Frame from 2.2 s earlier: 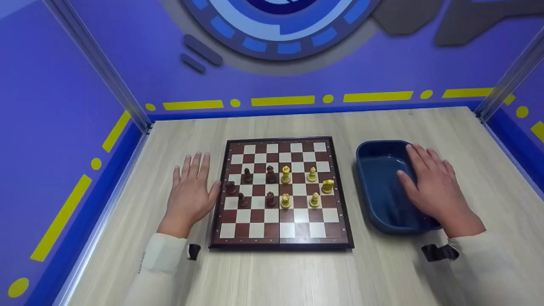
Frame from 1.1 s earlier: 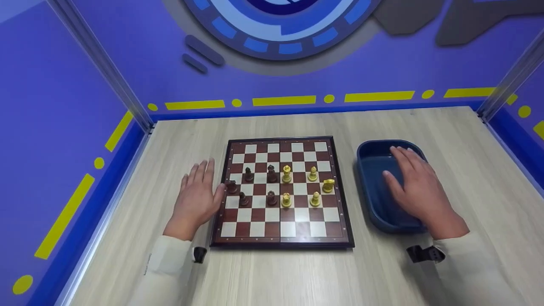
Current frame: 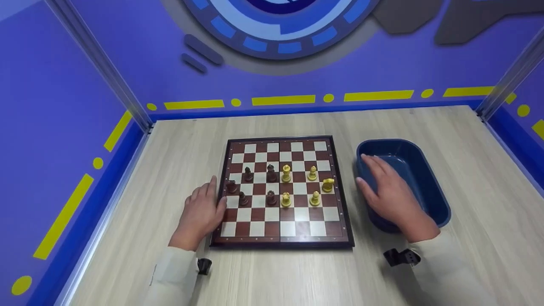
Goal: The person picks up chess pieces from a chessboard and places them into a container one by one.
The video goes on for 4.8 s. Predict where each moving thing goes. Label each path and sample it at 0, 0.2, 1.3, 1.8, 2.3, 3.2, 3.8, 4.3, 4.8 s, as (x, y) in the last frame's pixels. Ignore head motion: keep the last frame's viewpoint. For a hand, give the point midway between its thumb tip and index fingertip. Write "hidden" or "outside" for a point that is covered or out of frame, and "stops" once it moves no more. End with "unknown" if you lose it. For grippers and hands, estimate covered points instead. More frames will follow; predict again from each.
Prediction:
cream chess knight: (327, 185) (327, 185) (327, 185) (327, 185) (327, 185) (326, 186) (337, 178) (357, 170) (372, 169)
left hand: (222, 190) (224, 191) (222, 201) stops
right hand: (363, 171) (357, 172) (335, 179) (333, 181) (329, 181) (328, 184) (338, 177) (360, 169) (375, 167)

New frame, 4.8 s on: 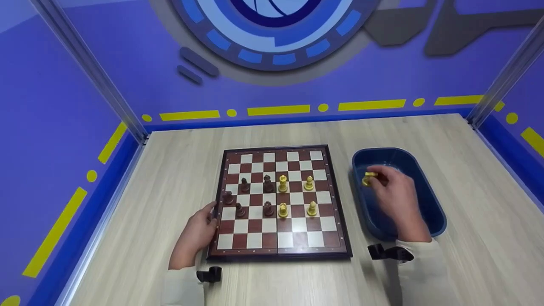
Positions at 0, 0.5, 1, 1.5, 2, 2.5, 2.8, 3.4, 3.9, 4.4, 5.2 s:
cream chess knight: (368, 178) (378, 180) (383, 183) (389, 187) (395, 191) stops
right hand: (371, 176) (379, 179) (381, 178) (362, 182) (347, 187) (331, 194) (326, 198) (314, 207) (311, 208) (312, 208) (317, 202)

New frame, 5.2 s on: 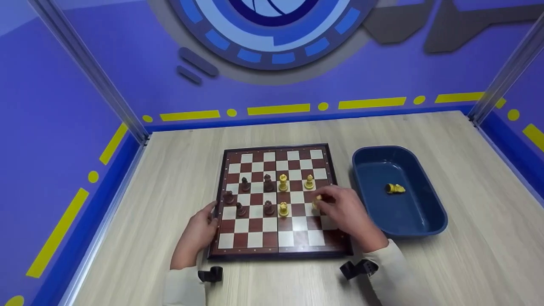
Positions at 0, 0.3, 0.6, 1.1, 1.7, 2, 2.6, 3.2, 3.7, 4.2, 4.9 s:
cream chess pawn: (317, 202) (321, 199) (324, 197) (338, 189) (354, 182) (363, 179) (372, 179) (371, 189) (372, 200) (372, 211) (372, 211)
right hand: (317, 201) (321, 198) (326, 195) (339, 187) (356, 181) (366, 177) (373, 177) (375, 180) (374, 180) (369, 177) (353, 170)

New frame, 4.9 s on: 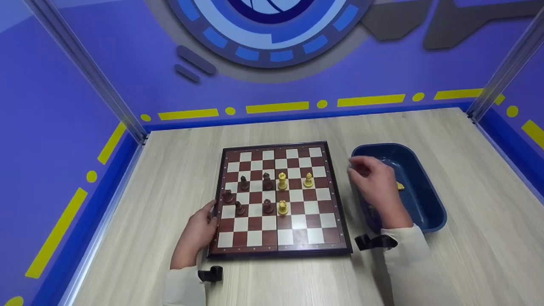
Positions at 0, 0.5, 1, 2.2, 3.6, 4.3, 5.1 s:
cream chess pawn: (309, 180) (309, 180) (309, 180) (307, 180) (316, 178) (327, 174) (342, 169)
right hand: (352, 168) (334, 169) (324, 171) (308, 179) (317, 176) (328, 172) (344, 167)

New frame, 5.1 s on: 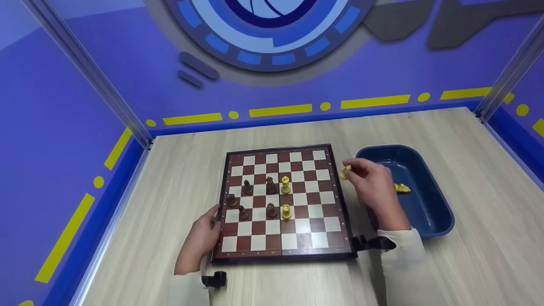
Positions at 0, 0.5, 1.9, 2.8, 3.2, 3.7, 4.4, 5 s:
cream chess pawn: (345, 173) (356, 169) (370, 186) hidden hidden (364, 171) stops
right hand: (348, 170) (358, 168) (376, 169) (360, 170) (346, 172) (329, 178) (308, 190) (292, 203)

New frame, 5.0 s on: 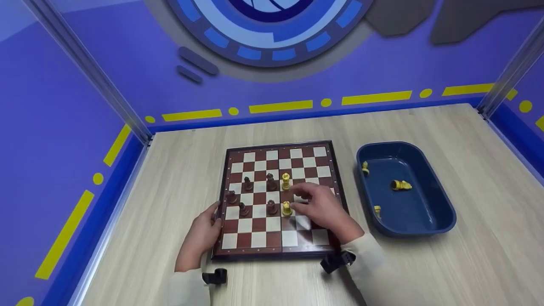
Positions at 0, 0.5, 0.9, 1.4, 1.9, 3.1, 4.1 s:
cream chess rook: (286, 208) (286, 208) (286, 208) (287, 209) (291, 201) (312, 186) (338, 175)
right hand: (293, 200) (286, 208) (285, 210) (285, 210) (291, 202) (314, 185) (340, 172)

